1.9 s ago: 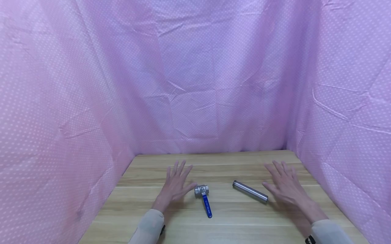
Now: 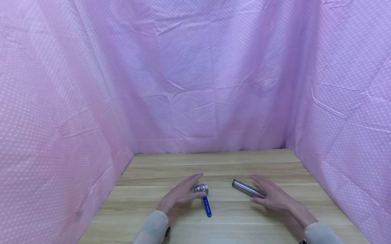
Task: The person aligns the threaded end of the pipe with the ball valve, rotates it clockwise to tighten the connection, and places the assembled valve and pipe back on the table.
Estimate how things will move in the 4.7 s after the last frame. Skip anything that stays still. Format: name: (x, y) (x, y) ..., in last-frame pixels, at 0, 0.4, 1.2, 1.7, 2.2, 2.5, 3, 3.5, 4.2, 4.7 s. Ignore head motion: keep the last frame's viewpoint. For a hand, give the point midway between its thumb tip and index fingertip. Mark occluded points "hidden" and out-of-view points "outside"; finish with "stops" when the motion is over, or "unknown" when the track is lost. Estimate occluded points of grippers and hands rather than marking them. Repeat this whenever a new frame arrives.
steel ball valve with blue handle: (202, 190) (202, 190) (202, 190) (202, 190) (202, 190) (201, 189) (200, 188) (200, 186) (201, 179) (203, 178)
threaded steel pipe: (249, 190) (249, 190) (249, 190) (250, 191) (250, 190) (249, 189) (250, 187) (250, 184) (251, 178) (249, 174)
right hand: (250, 189) (249, 191) (250, 195) (251, 197) (252, 197) (252, 196) (253, 192) (255, 186) (256, 180) (254, 177)

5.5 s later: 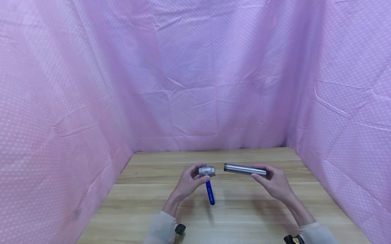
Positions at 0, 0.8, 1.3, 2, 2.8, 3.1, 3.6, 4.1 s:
threaded steel pipe: (246, 170) (243, 169) (240, 168) (238, 169) stops

